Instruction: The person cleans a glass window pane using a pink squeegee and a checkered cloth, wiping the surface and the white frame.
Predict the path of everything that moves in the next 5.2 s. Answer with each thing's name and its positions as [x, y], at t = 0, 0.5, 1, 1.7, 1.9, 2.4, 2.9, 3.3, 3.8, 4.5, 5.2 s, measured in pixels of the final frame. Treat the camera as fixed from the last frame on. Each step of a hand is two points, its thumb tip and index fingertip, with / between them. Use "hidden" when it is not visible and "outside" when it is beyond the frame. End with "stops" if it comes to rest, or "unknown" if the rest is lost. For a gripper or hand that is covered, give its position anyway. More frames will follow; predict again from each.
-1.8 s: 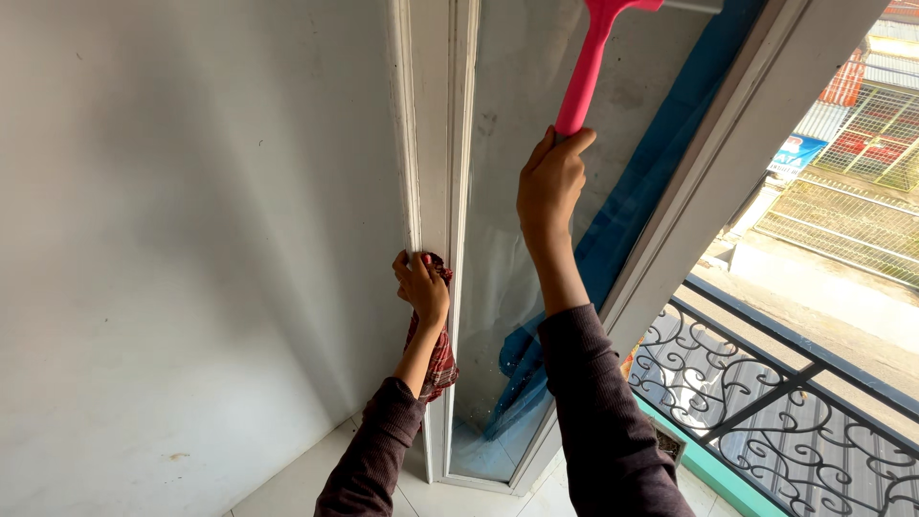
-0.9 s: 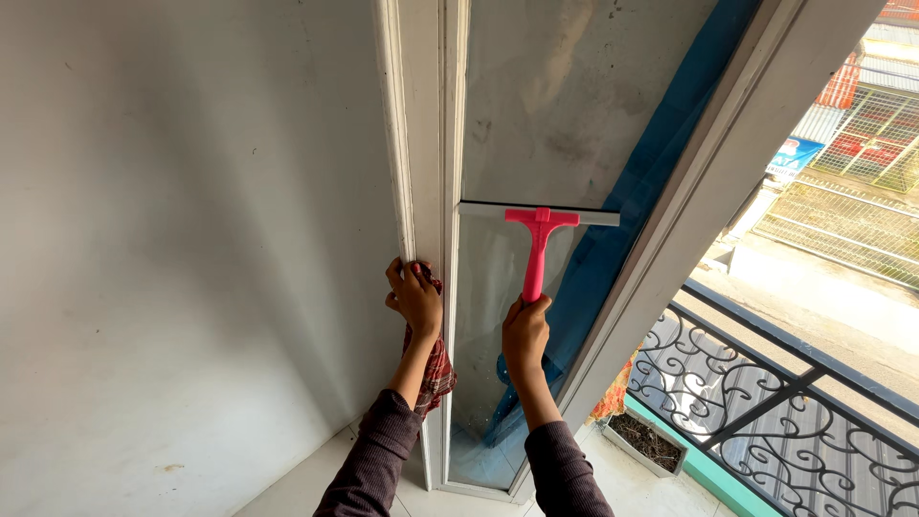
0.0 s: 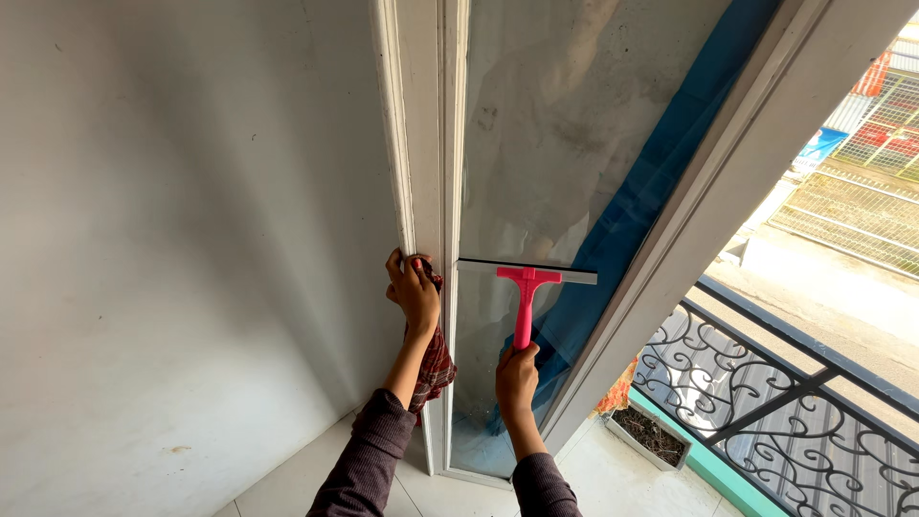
pink squeegee: [526, 302] [520, 325] [534, 341] [558, 282] [559, 298] [542, 328] [539, 336] [537, 357] [539, 372] [517, 398] [522, 407]
red checkered cloth: [435, 359] [434, 361] [436, 362] [458, 377] [452, 377] [444, 363] [448, 372] [435, 399] [442, 413] [473, 423] [482, 406]
left hand: [416, 263]/[425, 261] [414, 262]/[426, 261] [421, 265]/[433, 267] [436, 291]/[445, 289] [431, 292]/[441, 295] [432, 294]/[443, 299] [429, 307]/[441, 315] [425, 330]/[426, 327] [424, 339]/[437, 361] [473, 339]/[482, 363] [463, 336]/[475, 339]
right hand: [511, 344]/[523, 346] [508, 366]/[521, 366] [520, 385]/[533, 386] [545, 327]/[555, 331] [545, 341]/[554, 344] [530, 368]/[539, 372] [527, 373]/[536, 378] [526, 395]/[536, 401] [542, 409]/[528, 420] [541, 424]/[527, 445] [548, 440]/[536, 461]

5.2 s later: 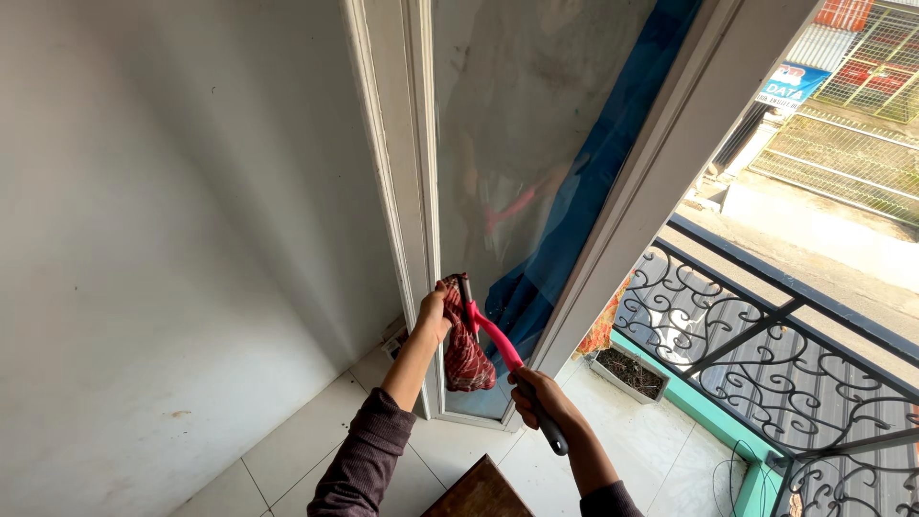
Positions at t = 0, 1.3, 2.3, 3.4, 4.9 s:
pink squeegee: [498, 339] [520, 352] [540, 367] [494, 392] [499, 321]
red checkered cloth: [465, 346] [449, 370] [462, 372] [439, 465] [435, 368]
left hand: [443, 283]/[455, 285] [430, 325]/[430, 335] [439, 345]/[447, 336] [408, 420]/[428, 421] [421, 334]/[437, 335]
right hand: [523, 365]/[513, 384] [522, 384]/[527, 397] [537, 401]/[541, 405] [486, 427]/[494, 429] [487, 344]/[497, 350]

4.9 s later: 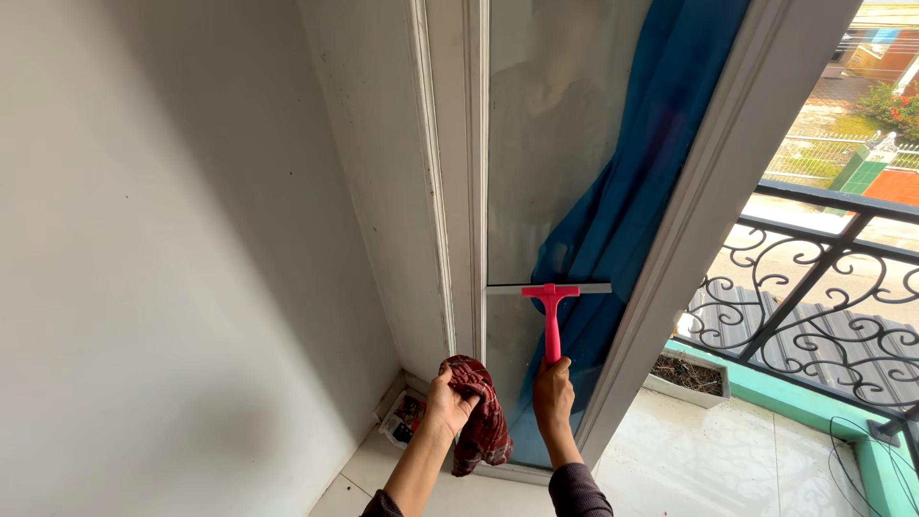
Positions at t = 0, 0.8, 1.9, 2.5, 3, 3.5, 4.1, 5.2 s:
pink squeegee: [551, 317] [595, 250] [578, 357] [534, 421] [540, 417] [571, 268] [559, 257] [580, 234]
red checkered cloth: [481, 414] [520, 427] [477, 455] [532, 454] [501, 442] [478, 422] [476, 420] [457, 436]
left hand: [447, 367]/[470, 364] [473, 370]/[495, 368] [455, 394]/[472, 398] [501, 385]/[508, 377] [472, 380]/[489, 374] [448, 378]/[467, 377] [440, 376]/[462, 373] [424, 386]/[439, 389]
right hand: [544, 355]/[561, 361] [582, 291]/[593, 302] [575, 392]/[569, 412] [560, 450]/[560, 478] [559, 447]/[562, 475] [564, 317]/[573, 327] [546, 299]/[562, 309] [565, 281]/[575, 287]

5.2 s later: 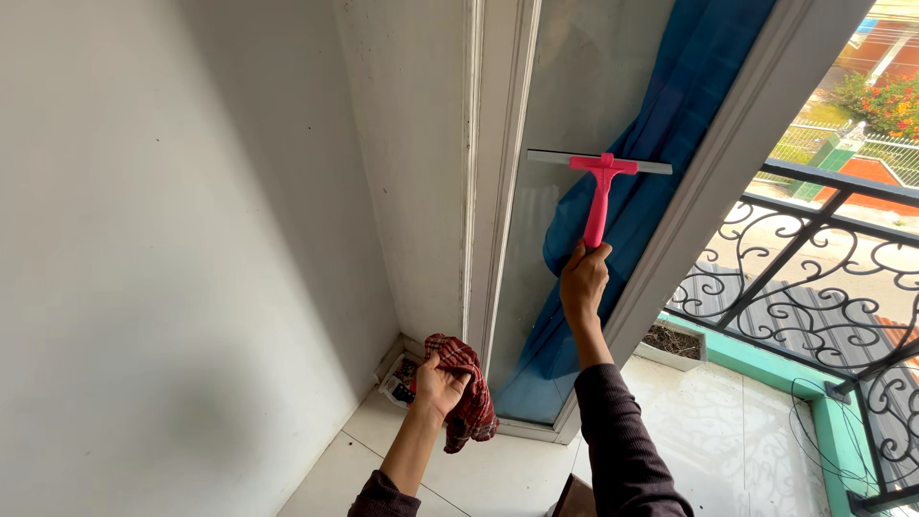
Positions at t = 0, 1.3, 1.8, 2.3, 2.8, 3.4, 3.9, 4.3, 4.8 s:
pink squeegee: [600, 198] [577, 257] [564, 300] [556, 328] [548, 354] [533, 395] [532, 406] [517, 405] [499, 425]
red checkered cloth: [468, 392] [473, 378] [496, 389] [485, 390] [481, 416] [456, 439] [464, 443] [480, 441] [486, 438]
left hand: [435, 345]/[452, 348] [440, 346]/[462, 342] [465, 360]/[484, 358] [464, 368]/[481, 365] [453, 393]/[469, 389] [431, 415]/[445, 411] [442, 423]/[454, 419] [478, 406]/[487, 407] [481, 396]/[491, 395]
right hand: [583, 244]/[592, 250] [564, 289]/[575, 294] [548, 327]/[558, 333] [542, 350]/[550, 354] [534, 374]/[541, 378] [525, 417]/[531, 421] [522, 429]/[529, 433] [517, 427]/[512, 434] [503, 445]/[501, 456]

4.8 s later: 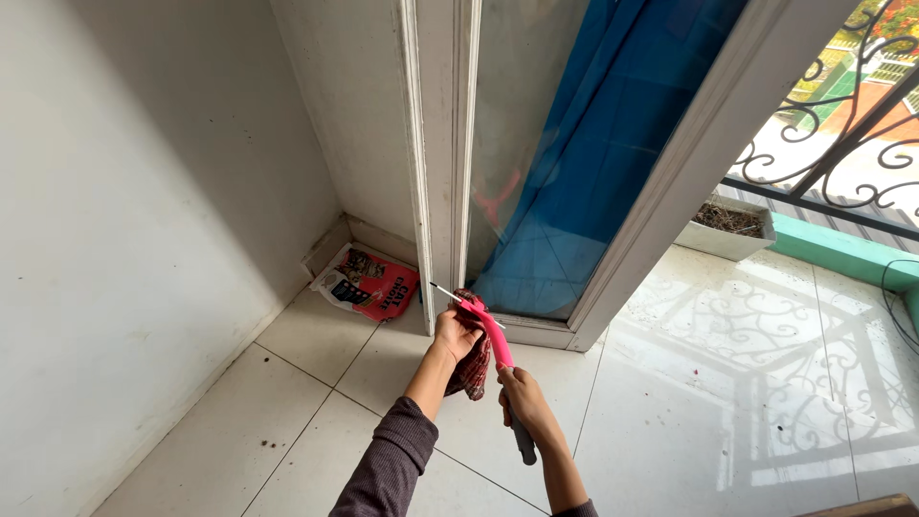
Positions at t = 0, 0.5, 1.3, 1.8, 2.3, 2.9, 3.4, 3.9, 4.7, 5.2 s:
pink squeegee: [494, 333] [534, 357] outside [584, 129] [547, 233] [535, 268] [529, 289] [519, 315] [517, 342] [469, 363]
red checkered cloth: [471, 359] [464, 344] [465, 339] [466, 339] [458, 349] [459, 352] [460, 354] [458, 355] [450, 369] [453, 377]
left hand: [463, 296]/[478, 294] [434, 297]/[458, 293] [431, 285]/[454, 283] [433, 290]/[454, 286] [427, 308]/[449, 302] [428, 319]/[449, 314] [425, 321]/[448, 318] [420, 326]/[443, 321] [410, 335]/[429, 333] [433, 328]/[447, 325]
right hand: [501, 364]/[497, 383] [528, 380]/[531, 404] [599, 66]/[619, 80] [559, 186]/[578, 196] [528, 273]/[542, 279] [519, 300]/[533, 305] [516, 321]/[528, 325] [506, 351]/[513, 352] [506, 364]/[508, 379] [481, 393]/[478, 408]

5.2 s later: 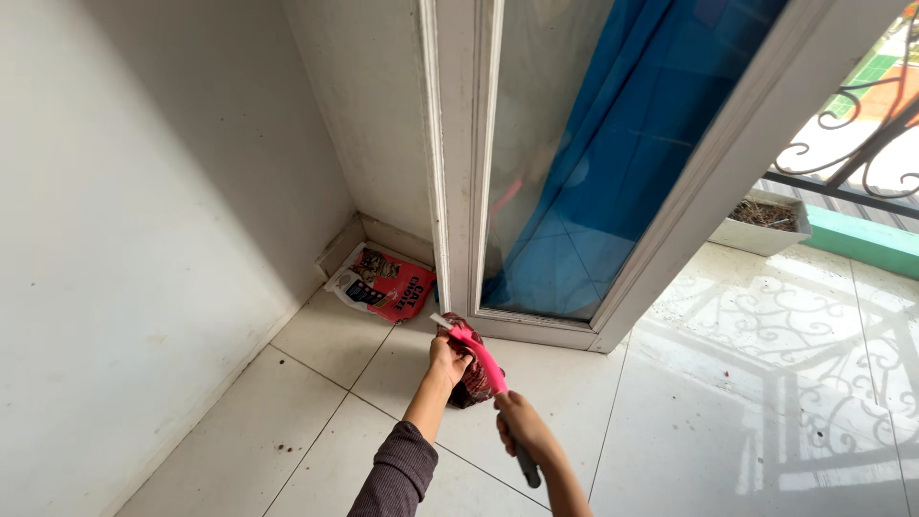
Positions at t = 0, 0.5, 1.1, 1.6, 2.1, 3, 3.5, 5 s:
pink squeegee: [487, 362] [571, 333] [559, 339] [559, 336] [526, 351] [563, 381] [890, 505] hidden
red checkered cloth: [470, 376] [474, 355] [479, 355] [478, 359] [496, 369] [488, 348] [696, 368] outside
left hand: [449, 326]/[463, 323] [433, 317]/[455, 310] [433, 307]/[452, 304] [438, 326]/[459, 321] [486, 311]/[498, 311] [466, 305]/[487, 303] [691, 308]/[722, 326] [909, 56]/[821, 89]
right hand: [500, 393]/[497, 408] [561, 370]/[567, 380] [549, 362]/[562, 368] [552, 350]/[552, 369] [536, 382]/[528, 400] [560, 398]/[562, 422] outside outside

